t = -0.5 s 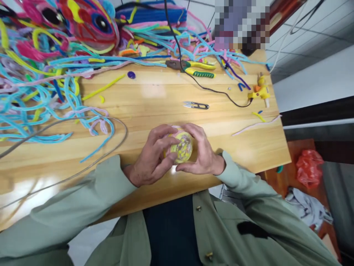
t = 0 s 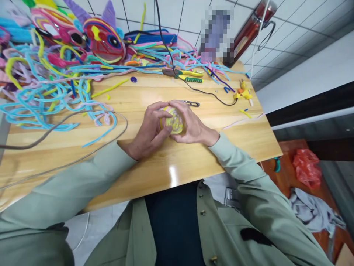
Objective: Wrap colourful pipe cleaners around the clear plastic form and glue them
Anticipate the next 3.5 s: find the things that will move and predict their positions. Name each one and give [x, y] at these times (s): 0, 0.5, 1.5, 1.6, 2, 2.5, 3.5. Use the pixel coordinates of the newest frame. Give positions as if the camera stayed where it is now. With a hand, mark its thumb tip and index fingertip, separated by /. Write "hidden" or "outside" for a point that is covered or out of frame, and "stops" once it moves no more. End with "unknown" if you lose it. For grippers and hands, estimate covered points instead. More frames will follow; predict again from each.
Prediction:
left hand: [171, 128]/[172, 117] [171, 128]/[172, 118] [168, 125]/[167, 112] [168, 126]/[167, 113] [169, 121]/[166, 107] [170, 120]/[168, 108] [168, 124]/[164, 106]
right hand: [169, 138]/[168, 104] [172, 139]/[173, 111] [169, 138]/[167, 117] [169, 138]/[167, 117] [168, 137]/[165, 119] [169, 139]/[165, 120] [175, 129]/[173, 114]

